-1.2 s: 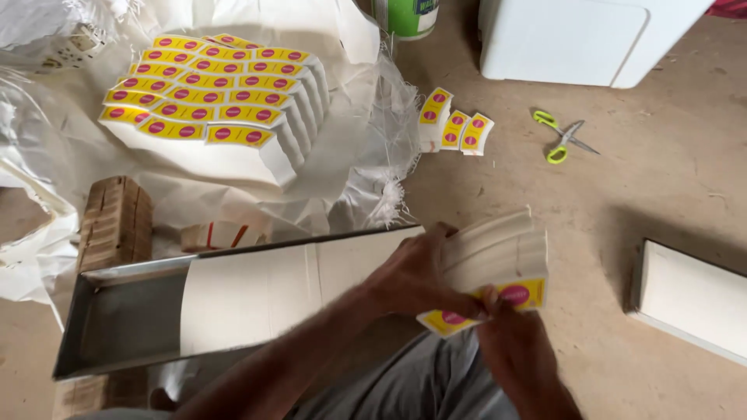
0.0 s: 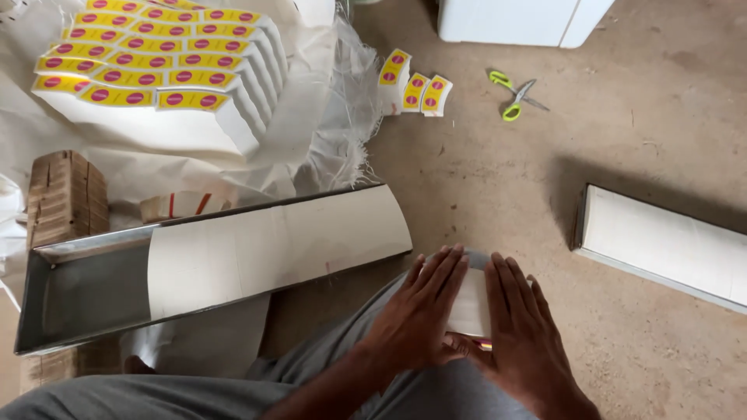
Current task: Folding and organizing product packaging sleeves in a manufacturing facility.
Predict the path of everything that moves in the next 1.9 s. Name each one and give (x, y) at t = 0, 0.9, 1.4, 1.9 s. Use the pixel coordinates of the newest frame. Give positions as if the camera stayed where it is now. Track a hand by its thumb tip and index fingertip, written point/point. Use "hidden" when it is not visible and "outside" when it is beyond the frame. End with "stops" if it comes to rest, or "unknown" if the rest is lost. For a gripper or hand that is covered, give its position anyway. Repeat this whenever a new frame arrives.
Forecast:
stack of white and yellow packaging sleeves: (470, 304) (468, 311) (485, 312) (472, 311)
right hand: (449, 344)/(492, 269) (458, 348)/(493, 266) (578, 325)/(542, 286) (454, 351)/(503, 275)

